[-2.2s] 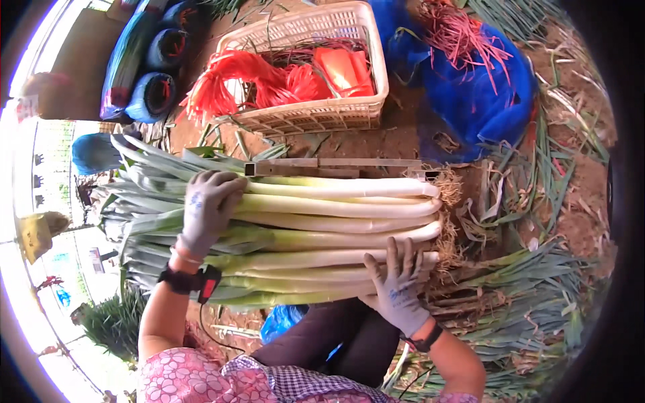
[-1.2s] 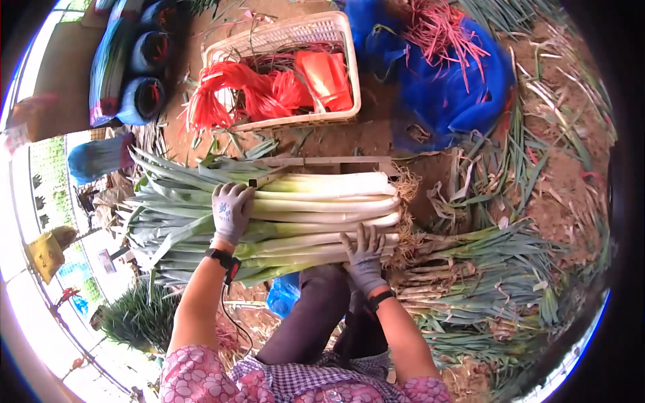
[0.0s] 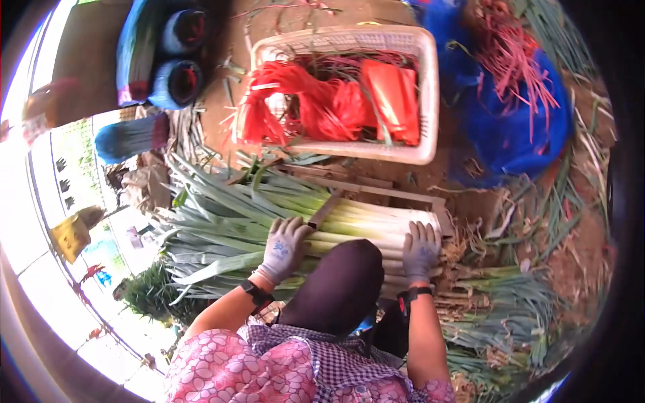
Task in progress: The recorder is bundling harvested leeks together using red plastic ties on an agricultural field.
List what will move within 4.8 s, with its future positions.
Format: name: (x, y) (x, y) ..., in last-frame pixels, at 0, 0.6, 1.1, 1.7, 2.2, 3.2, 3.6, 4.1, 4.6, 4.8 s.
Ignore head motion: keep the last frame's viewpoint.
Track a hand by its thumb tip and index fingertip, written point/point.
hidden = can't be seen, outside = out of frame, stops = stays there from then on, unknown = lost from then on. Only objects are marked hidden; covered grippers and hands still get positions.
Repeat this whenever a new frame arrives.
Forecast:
pink plastic tie: hidden hidden hidden hidden hidden hidden hidden (345, 71) (413, 106) (409, 131)
left hand: (302, 241)/(306, 229) (220, 223)/(217, 224) (248, 177)/(244, 178) (352, 113)/(350, 114) (354, 77)/(357, 76) (345, 79)/(341, 79) (350, 75)/(342, 71) (332, 51)/(332, 51) (416, 143)/(426, 142) (400, 192)/(410, 193)
right hand: (405, 235)/(410, 222) (407, 232)/(411, 220) (407, 235)/(413, 224) (404, 232)/(408, 223) (404, 234)/(409, 225) (403, 234)/(408, 225) (402, 233)/(407, 225) (401, 232)/(407, 224) (428, 209)/(420, 199) (444, 184)/(437, 175)

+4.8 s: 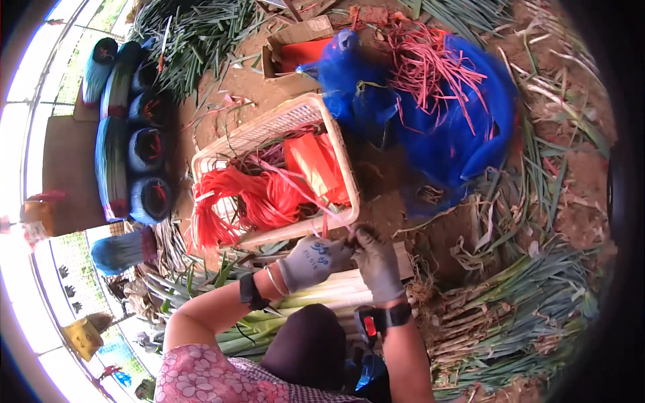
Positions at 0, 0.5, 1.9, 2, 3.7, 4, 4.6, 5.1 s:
pink plastic tie: (312, 199) (454, 242) (490, 247) (477, 238) hidden (416, 309) (354, 251) (372, 259)
left hand: (328, 257)/(338, 254) (228, 174)/(231, 160) (368, 268)/(375, 259) (372, 268)/(380, 258) (352, 263)/(353, 260) (362, 257)/(362, 254) (351, 243)/(345, 240) (365, 256)/(359, 256)
right hand: (362, 234)/(353, 229) (511, 270)/(507, 252) (469, 260)/(466, 256) (453, 258)/(450, 254) (414, 300)/(409, 297) (407, 323)/(407, 322) (380, 329)/(381, 329) (382, 352)/(381, 352)

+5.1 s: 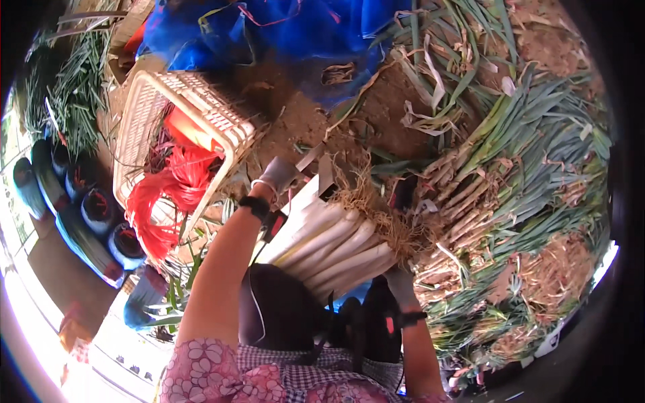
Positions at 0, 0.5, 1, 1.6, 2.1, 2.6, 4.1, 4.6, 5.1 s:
bundle of red plastic ties: (169, 186) (169, 186) (169, 186) (169, 186) (169, 186) (169, 186) (169, 186) (165, 159) (166, 169)
pink plastic tie: (304, 177) (295, 178) (289, 201) (309, 210) (255, 198) (176, 89) hidden hidden hidden
long pale green strip: hidden hidden hidden hidden hidden hidden (218, 149) (242, 100) (281, 106)
left hand: (294, 178)/(287, 182) (295, 172)/(293, 175) (282, 212)/(282, 218) (307, 214)/(303, 223) (213, 194)/(221, 207) (144, 176)/(145, 170) (140, 168)/(138, 163) (165, 182)/(158, 166) (190, 171)/(186, 160)
right hand: (379, 271)/(378, 271) (374, 280)/(368, 278) (359, 280)/(350, 277) (312, 221)/(305, 214) (277, 214)/(274, 210) (264, 168)/(256, 145) (163, 179)/(158, 158) (153, 123)/(161, 128) (583, 80)/(569, 46)

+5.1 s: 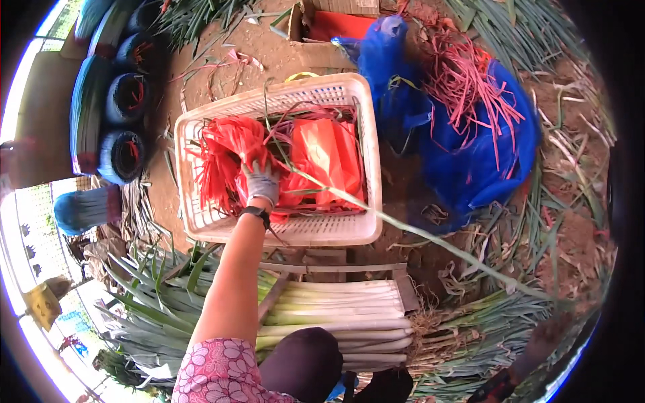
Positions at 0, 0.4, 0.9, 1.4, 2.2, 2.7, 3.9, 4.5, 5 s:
bundle of red plastic ties: (247, 156) (260, 155) (263, 166) (267, 133) (281, 148) (188, 154) (463, 172) stops
long pale green strip: (423, 236) (433, 245) (448, 117) (284, 51) (284, 51) (284, 51) hidden hidden hidden
thin green strip: hidden hidden hidden hidden hidden hidden hidden (229, 177) (371, 256)
left hand: (270, 183)/(272, 168) (284, 187)/(289, 162) (286, 153)/(284, 141) (297, 150)/(293, 150) (267, 161)/(263, 140) (155, 153)/(152, 152) (239, 202)/(243, 195) (224, 195)/(222, 194) (354, 291)/(360, 286)
right hand: (558, 323)/(564, 306) (541, 322)/(553, 302) (586, 282)/(589, 253) (451, 320)/(444, 301) (415, 350)/(411, 334) (405, 329)/(401, 316) (375, 335)/(375, 328) (378, 334)/(380, 325) (381, 289)/(373, 268)

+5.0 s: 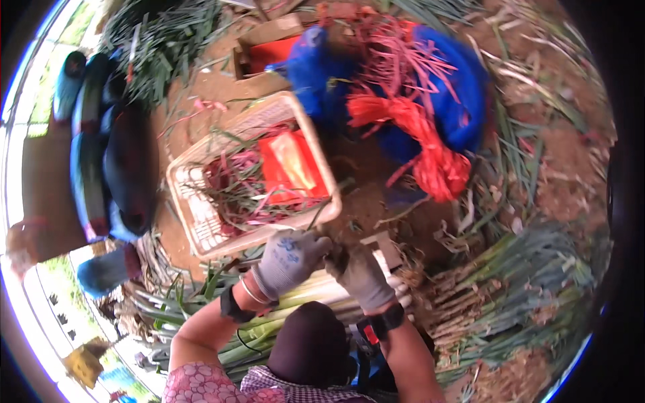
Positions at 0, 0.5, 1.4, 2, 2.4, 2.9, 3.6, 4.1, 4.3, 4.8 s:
thin green strip: (317, 217) (347, 241) (373, 232) (427, 213) (259, 102) hidden hidden hidden hidden hidden
thin green tie: hidden hidden hidden hidden hidden (255, 202) (273, 231) (303, 258) (333, 237) (334, 252)
left hand: (314, 249)/(317, 243) (383, 290)/(392, 281) (341, 255)/(344, 242) (422, 237)/(430, 209) (216, 136)/(219, 130) (246, 218)/(251, 215) (267, 300)/(280, 287) (278, 181)/(279, 183) (245, 164)/(245, 166) (266, 208)/(274, 209)
right hand: (335, 241)/(325, 226) (403, 266)/(379, 264) (483, 276)/(480, 271) (499, 265)/(491, 255) (494, 231)/(497, 207) (420, 293)/(419, 276) (293, 269)/(288, 268) (329, 317)/(329, 321) (440, 313)/(436, 313) (468, 267)/(472, 248)

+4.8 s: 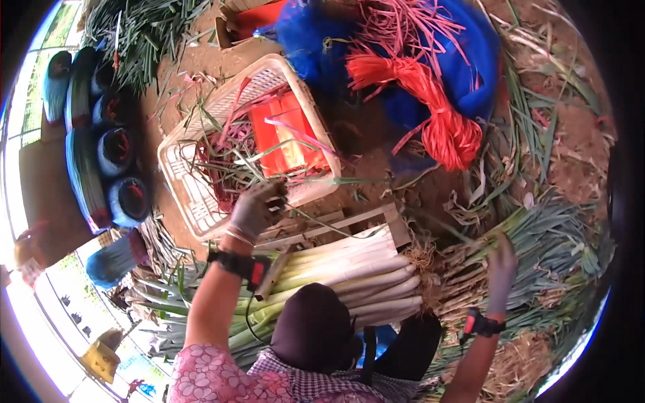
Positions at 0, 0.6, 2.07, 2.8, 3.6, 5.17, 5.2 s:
thin green tie: (343, 230) (365, 232) (391, 225) hidden hidden (393, 252) (393, 255)
left hand: (267, 182)/(276, 183) (302, 195)/(311, 195) (370, 226)/(374, 227) (352, 216)/(348, 214) (365, 214)/(360, 213) (389, 260)/(384, 259) (390, 263)/(386, 260)
right hand: (488, 250)/(494, 230) (412, 260)/(406, 253) (396, 232)/(388, 226) (412, 283)/(415, 281) (389, 302)/(394, 298) (393, 265)/(393, 250) (391, 263)/(390, 248)

